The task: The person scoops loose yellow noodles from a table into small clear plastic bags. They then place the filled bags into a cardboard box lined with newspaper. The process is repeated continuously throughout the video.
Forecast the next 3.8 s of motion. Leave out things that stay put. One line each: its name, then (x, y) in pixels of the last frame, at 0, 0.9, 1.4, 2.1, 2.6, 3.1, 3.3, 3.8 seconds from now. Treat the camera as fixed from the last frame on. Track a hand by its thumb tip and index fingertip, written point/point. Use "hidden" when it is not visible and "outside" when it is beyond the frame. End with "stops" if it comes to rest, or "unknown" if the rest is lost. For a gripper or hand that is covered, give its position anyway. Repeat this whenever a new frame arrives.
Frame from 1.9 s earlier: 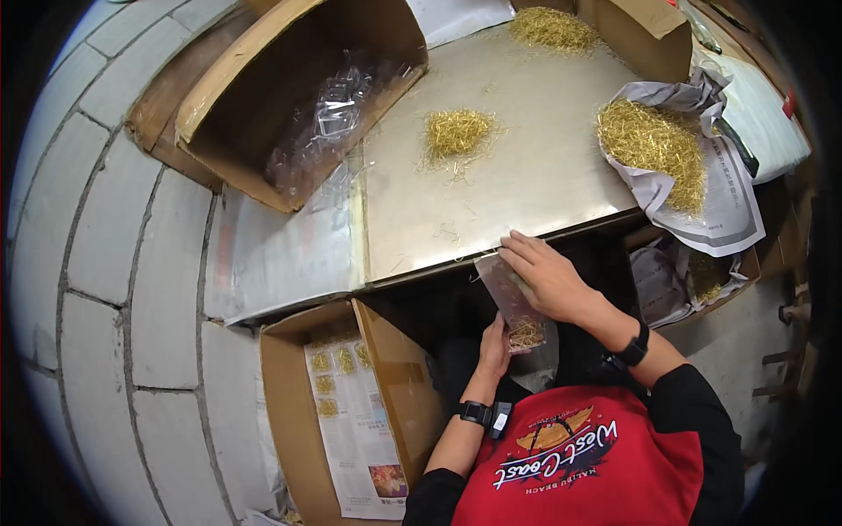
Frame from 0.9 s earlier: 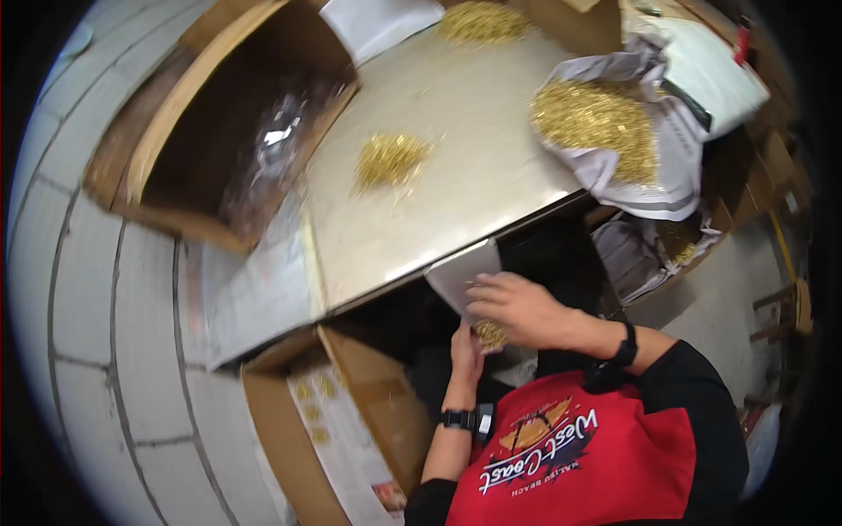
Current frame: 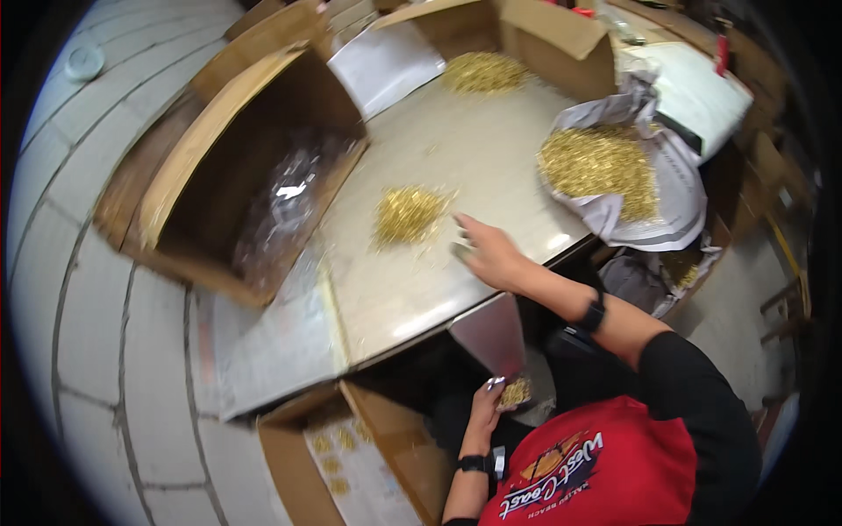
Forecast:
clear plastic clamshell pack: (514, 392) (484, 382) (511, 382) (519, 403) (505, 402) (511, 410) (521, 409) (522, 391)
left hand: (502, 381)/(509, 379) (464, 372)/(479, 371) (484, 361)/(503, 359) (494, 386)/(514, 389) (473, 380)/(493, 373) (482, 384)/(496, 368) (491, 384)/(501, 370) (496, 381)/(511, 373)
right hand: (456, 254)/(456, 225) (463, 235)/(454, 217) (447, 296)/(435, 271) (545, 377)/(534, 369) (512, 414)/(499, 384) (515, 417)/(499, 385) (522, 411)/(505, 377) (545, 366)/(533, 346)

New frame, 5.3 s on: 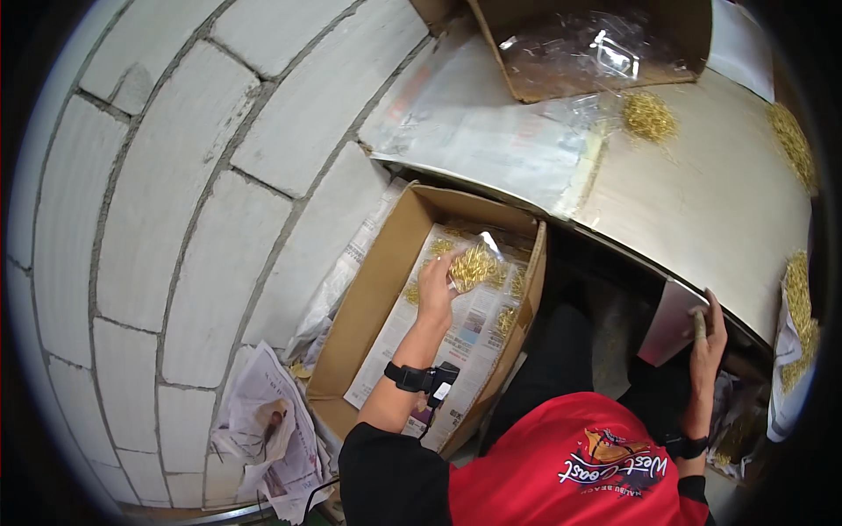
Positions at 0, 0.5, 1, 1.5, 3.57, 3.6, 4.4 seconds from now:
clear plastic clamshell pack: (474, 267) (478, 317) (497, 294) stops
clear plastic clamshell pack: hidden hidden hidden (593, 128) (605, 190) (600, 191) hidden
small tangled clump of golden strands: (647, 116) (647, 116) (647, 121) (708, 164) (740, 133) stops
left hand: (451, 254)/(467, 250) (466, 315)/(471, 314) (516, 213)/(522, 212) (588, 136)/(578, 136) (599, 189)/(597, 183) (593, 187)/(590, 181) (576, 181)/(573, 178)
right hand: (698, 314)/(705, 289) (674, 280)/(671, 253) (656, 138)/(658, 107) (727, 172)/(723, 170) (751, 147)/(747, 146) (749, 145)/(743, 144) (739, 134)/(736, 137)

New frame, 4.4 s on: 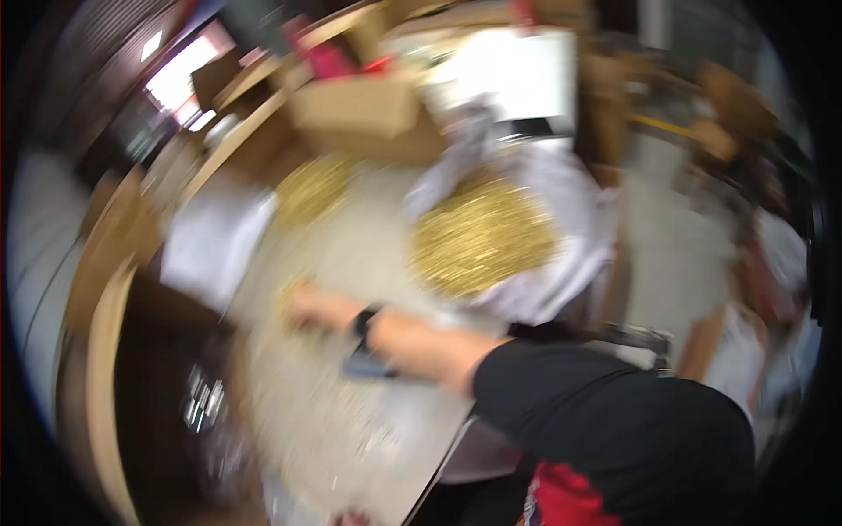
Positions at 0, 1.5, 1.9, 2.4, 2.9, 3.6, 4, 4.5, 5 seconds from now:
clear plastic clamshell pack: hidden (366, 497) (371, 496) (367, 492) (374, 493) (367, 492) (409, 519) (497, 488) (533, 454)
small tangled clump of golden strands: (295, 302) (320, 304) (318, 300) (314, 289) (313, 316) stops
left hand: (345, 516)/(342, 512) (356, 504)/(352, 500) (356, 502)/(352, 498) (357, 502)/(352, 498) (356, 500)/(351, 496) (352, 501)/(348, 497) (379, 515)/(374, 514) (489, 496)/(481, 491) (494, 456)/(509, 436)
right hand: (295, 315)/(299, 319) (311, 273)/(309, 274) (295, 261)/(289, 260) (302, 246)/(298, 244) (326, 253)/(327, 245) (329, 395)/(314, 371) (330, 388)/(314, 358) (353, 373)/(343, 355) (458, 462)/(433, 454)

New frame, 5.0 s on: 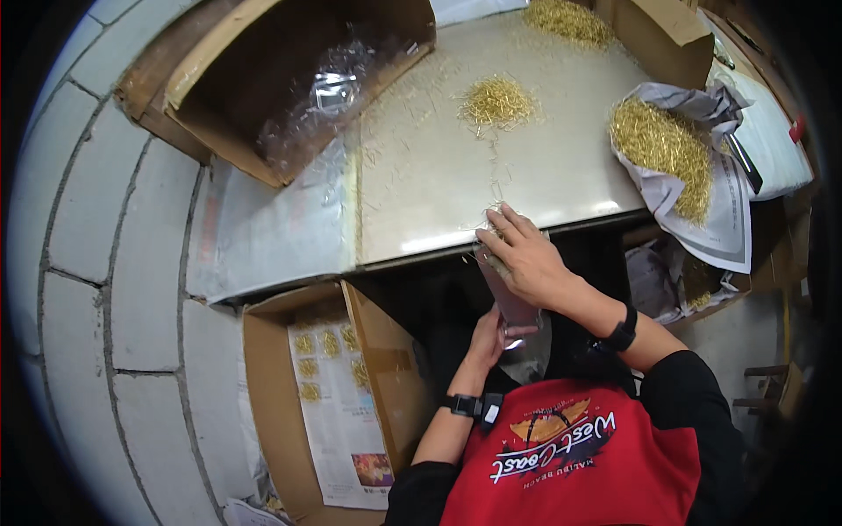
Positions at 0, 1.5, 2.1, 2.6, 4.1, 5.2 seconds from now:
right hand: (492, 257)/(484, 231) (476, 168)/(465, 147) (502, 250)/(493, 224) (553, 321)/(535, 306) (510, 167)/(506, 146) (557, 316)/(543, 302)

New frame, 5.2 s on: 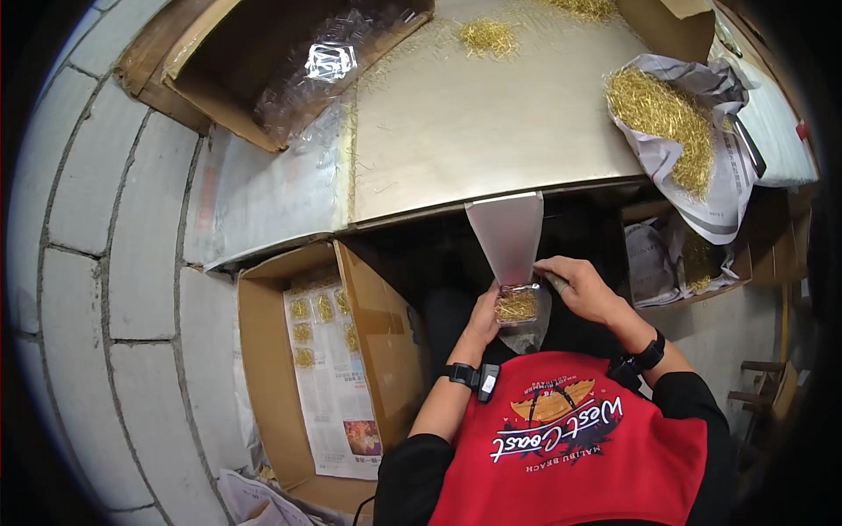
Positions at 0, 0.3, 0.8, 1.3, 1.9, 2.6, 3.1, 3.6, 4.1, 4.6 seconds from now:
clear plastic clamshell pack: (517, 305) (505, 313) (503, 307) (502, 305) (512, 311) (498, 305) (509, 302) (515, 302) (517, 305) (529, 329)
left hand: (497, 280)/(517, 285) (498, 296)/(508, 293) (487, 284)/(503, 282) (477, 283)/(503, 278) (491, 286)/(509, 286) (474, 276)/(501, 276) (486, 277)/(504, 275) (508, 283)/(513, 277) (507, 286)/(513, 282) (532, 308)/(531, 305)
right hand: (553, 282)/(538, 266) (534, 299)/(524, 277) (521, 312)/(509, 280) (533, 273)/(521, 258) (521, 285)/(510, 275) (524, 306)/(508, 293) (539, 292)/(515, 279) (528, 288)/(522, 269) (526, 282)/(526, 270) (515, 280)/(515, 272)

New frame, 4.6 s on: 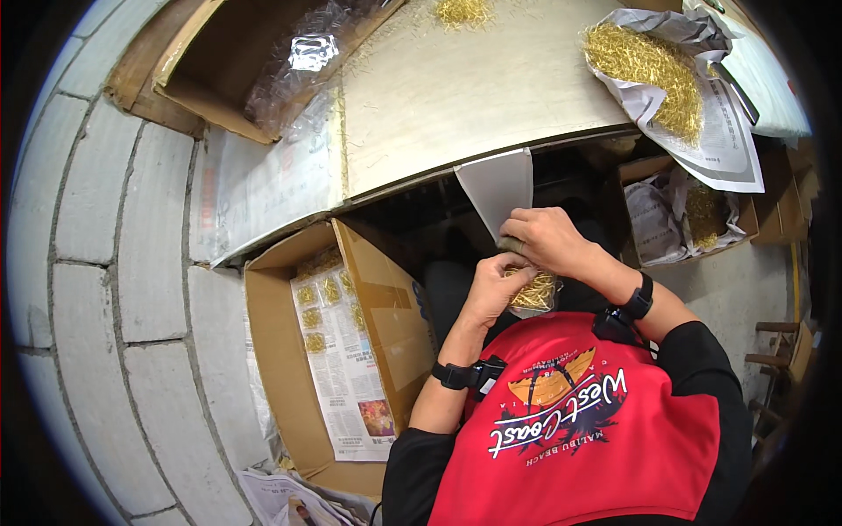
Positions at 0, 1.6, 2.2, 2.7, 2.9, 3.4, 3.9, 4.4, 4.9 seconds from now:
clear plastic clamshell pack: (533, 289) (490, 248) (434, 235) (336, 329) (349, 323) (343, 326) hidden hidden hidden
left hand: (533, 267)/(532, 264) (495, 260)/(480, 226) (396, 231)/(419, 211) (314, 334)/(322, 329) (332, 331)/(335, 326) (326, 338)/(330, 333) (296, 262)/(296, 256) (317, 142)/(311, 145) (334, 127)/(329, 127)
right hand: (513, 240)/(513, 232) (515, 265)/(501, 229) (457, 255)/(429, 212) (479, 219)/(448, 191) (463, 222)/(432, 198) (432, 66)/(430, 55) outside (502, 21)/(512, 9) (493, 64)/(498, 50)

